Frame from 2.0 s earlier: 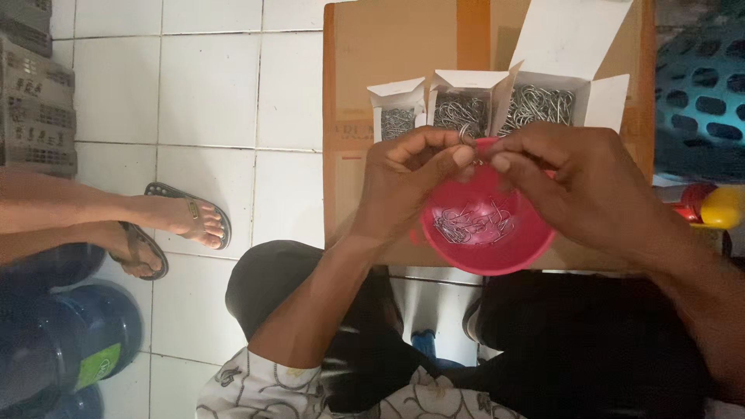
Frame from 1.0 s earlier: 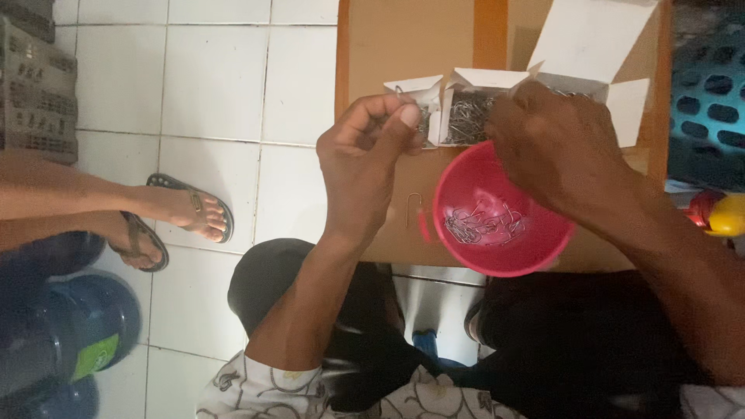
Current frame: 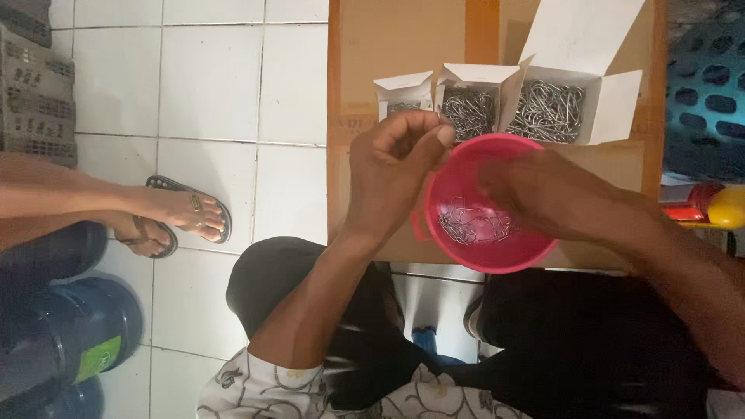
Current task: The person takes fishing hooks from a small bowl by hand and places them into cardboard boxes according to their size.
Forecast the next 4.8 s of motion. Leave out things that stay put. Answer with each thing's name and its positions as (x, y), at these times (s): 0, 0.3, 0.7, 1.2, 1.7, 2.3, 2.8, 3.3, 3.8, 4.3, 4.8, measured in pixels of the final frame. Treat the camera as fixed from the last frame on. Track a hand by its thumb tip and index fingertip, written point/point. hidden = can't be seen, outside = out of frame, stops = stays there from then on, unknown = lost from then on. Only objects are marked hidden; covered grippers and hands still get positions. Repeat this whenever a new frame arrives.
silver fishing hook: (443, 121) (470, 149) (480, 165) (461, 134) (463, 132) (463, 128) (467, 133) (461, 126) (393, 89) (313, 68) (328, 75)
medium silver fishing hook: hidden (494, 165) (485, 170) (469, 158) (476, 151) (478, 140) (477, 136) (475, 138) (463, 124) hidden hidden
left hand: (446, 132)/(449, 135) (472, 159)/(468, 164) (482, 178)/(481, 180) (466, 145)/(461, 147) (467, 143)/(460, 148) (464, 142)/(465, 131) (471, 152)/(467, 138) (462, 144)/(459, 133) (401, 102)/(401, 102) (324, 78)/(327, 82) (339, 90)/(344, 86)
right hand: (490, 183)/(485, 205) (499, 167)/(493, 189) (497, 174)/(504, 192) (484, 162)/(479, 146) (487, 166)/(477, 161) (498, 140)/(494, 135) (488, 153)/(485, 143) (489, 153)/(481, 140) (489, 134)/(488, 137) (439, 115)/(441, 119) (482, 199)/(465, 192)

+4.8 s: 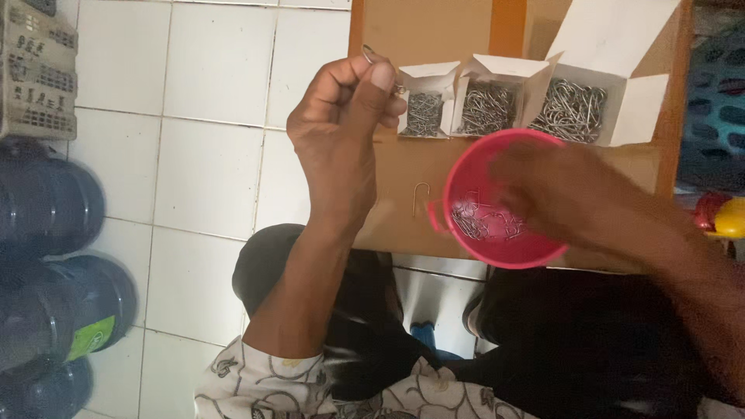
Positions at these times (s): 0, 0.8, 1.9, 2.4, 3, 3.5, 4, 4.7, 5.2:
silver fishing hook: (371, 56) (420, 74) (513, 156) (509, 137) (463, 120) (372, 69) (361, 67) (408, 78) (453, 103)
medium silver fishing hook: hidden hidden (514, 157) (515, 140) (481, 138) hidden hidden hidden hidden
left hand: (382, 72)/(385, 69) (429, 91)/(427, 88) (515, 170)/(507, 175) (508, 152)/(509, 148) (467, 130)/(463, 134) (382, 81)/(383, 88) (373, 82)/(374, 87) (419, 94)/(419, 97) (461, 115)/(453, 129)
right hand: (502, 196)/(484, 188) (517, 186)/(507, 195) (525, 163)/(514, 145) (524, 165)/(505, 152) (504, 138)/(508, 149) (473, 123)/(472, 127) (456, 116)/(476, 127) (482, 213)/(493, 210) (527, 168)/(539, 188)

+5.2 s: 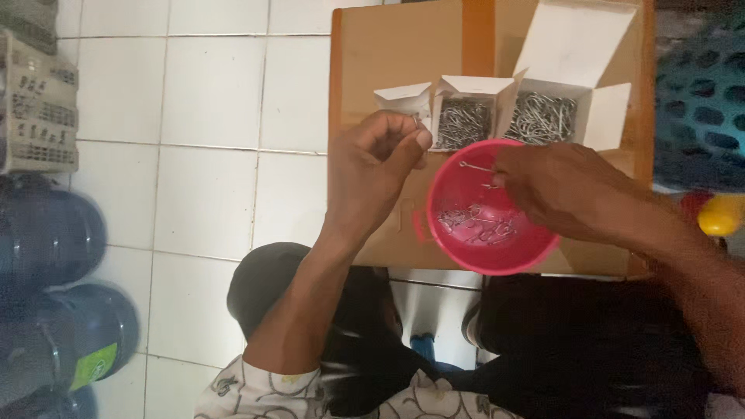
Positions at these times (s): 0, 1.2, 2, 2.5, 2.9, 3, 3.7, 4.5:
silver fishing hook: (418, 121) (490, 182) (470, 147) (470, 142) (451, 131) (447, 130) (443, 118) (446, 131)
large silver fishing hook: (481, 171) (508, 167) (481, 152) (480, 148) (569, 80) (570, 107) hidden hidden
left hand: (426, 132)/(420, 145) (487, 190)/(486, 198) (470, 159)/(470, 155) (472, 155)/(474, 153) (454, 141)/(456, 136) (447, 139)/(448, 135) (443, 135)/(446, 131) (450, 143)/(448, 133)
right hand: (500, 177)/(514, 196) (531, 191)/(502, 160) (486, 161)/(484, 164) (495, 166)/(494, 164) (582, 123)/(593, 128) (598, 127)/(612, 137) (507, 200)/(487, 193) (498, 204)/(493, 196)

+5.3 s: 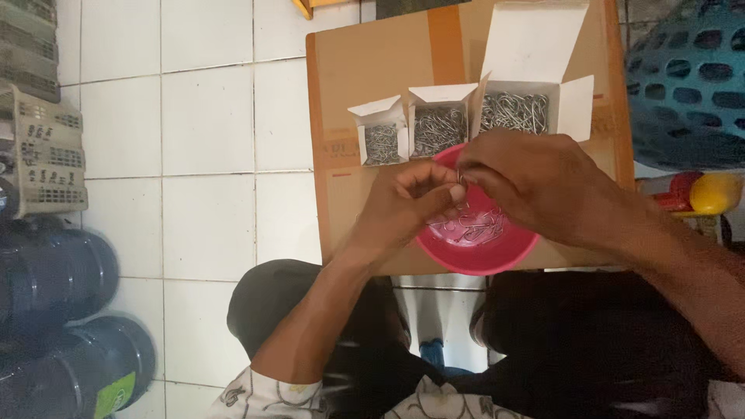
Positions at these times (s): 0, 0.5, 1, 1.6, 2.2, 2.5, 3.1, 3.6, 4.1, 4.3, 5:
silver fishing hook: (459, 178) (439, 155) (439, 152) (436, 149) (357, 117) (346, 119) (359, 118) (363, 122) (385, 128) (410, 149) (456, 178)
medium silver fishing hook: (463, 183) (445, 158) (446, 154) (443, 153) (445, 122) hidden hidden hidden hidden hidden hidden
medium silver fishing hook: hidden hidden hidden hidden hidden hidden hidden hidden (458, 200) (459, 200) (464, 180)
left hand: (460, 191)/(459, 190) (445, 171)/(448, 168) (443, 169)/(447, 162) (441, 166)/(440, 161) (361, 132)/(366, 125) (353, 136)/(356, 127) (365, 136)/(371, 128) (371, 140)/(374, 135) (390, 146)/(391, 141) (415, 159)/(420, 160) (458, 187)/(454, 197)
right hand: (467, 179)/(464, 171) (462, 177)/(452, 173) (461, 176)/(460, 175) (456, 175)/(449, 164) (481, 127)/(494, 142) (456, 127)/(477, 126) (486, 228)/(447, 200) (465, 226)/(472, 223) (475, 199)/(479, 203) (473, 201)/(473, 214) (468, 187)/(466, 194)

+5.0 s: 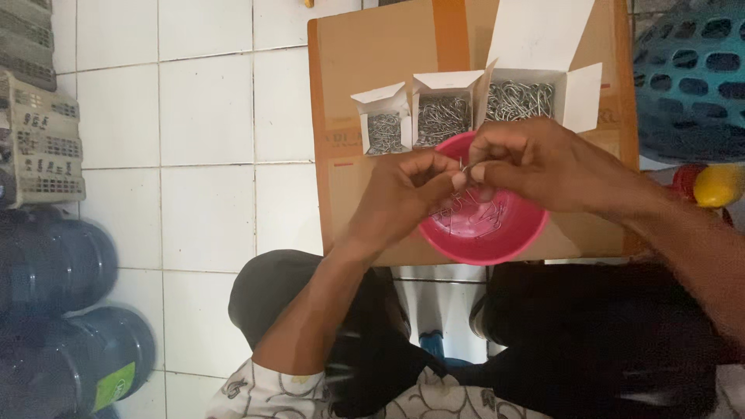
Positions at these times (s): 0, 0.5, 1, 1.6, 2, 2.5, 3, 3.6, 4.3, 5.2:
silver fishing hook: (461, 166) (445, 144) (445, 139) (393, 113) (378, 112) (378, 113) (390, 112) (394, 113) (432, 142) (460, 166)
medium silver fishing hook: (469, 169) (452, 151) (453, 144) (456, 107) (439, 110) hidden hidden hidden hidden hidden
medium silver fishing hook: hidden hidden hidden hidden hidden hidden hidden (461, 174) (474, 183) (467, 184)
left hand: (463, 177)/(459, 187) (446, 153)/(447, 161) (446, 154)/(445, 145) (394, 123)/(401, 122) (386, 129)/(387, 121) (383, 128)/(386, 122) (396, 130)/(397, 124) (400, 132)/(403, 123) (433, 153)/(437, 160) (461, 174)/(458, 171)
right hand: (473, 176)/(470, 184) (473, 162)/(468, 161) (462, 161)/(461, 158) (486, 115)/(481, 123) (454, 109)/(471, 107) (465, 168)/(458, 174) (453, 221)/(435, 210) (479, 178)/(469, 180) (497, 163)/(460, 168) (469, 156)/(459, 162)

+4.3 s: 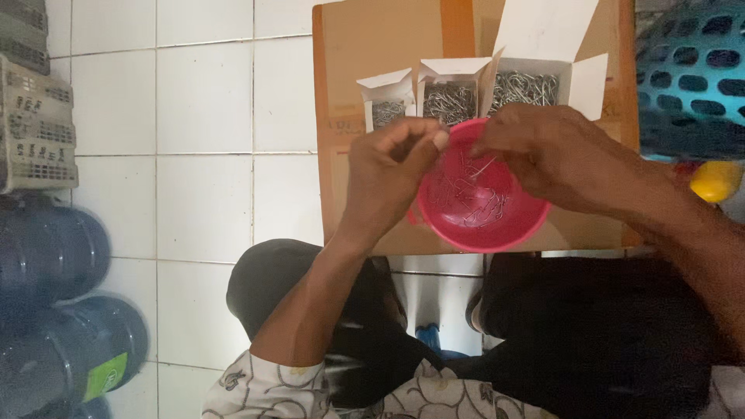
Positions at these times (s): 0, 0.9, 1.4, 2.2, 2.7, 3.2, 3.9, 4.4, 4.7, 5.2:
silver fishing hook: (441, 125) (468, 150) (444, 123) (438, 116) (382, 93) (371, 88) (349, 101) (342, 127) (408, 154) (451, 167)
medium silver fishing hook: (481, 169) (476, 167) (453, 136) (466, 117) (452, 96) hidden hidden hidden hidden hidden
left hand: (441, 136)/(445, 144) (469, 158)/(465, 156) (448, 134)/(442, 133) (440, 127)/(441, 123) (392, 110)/(389, 104) (379, 107)/(379, 99) (362, 120)/(358, 110) (354, 147)/(349, 137) (411, 167)/(412, 161) (450, 178)/(452, 174)
right hand: (503, 149)/(466, 154) (480, 138)/(469, 144) (464, 157)/(458, 141) (485, 132)/(486, 133) (473, 100)/(488, 109) (471, 132)/(479, 132) (465, 168)/(460, 198) (468, 195)/(462, 196) (458, 179)/(454, 188) (484, 172)/(481, 178)

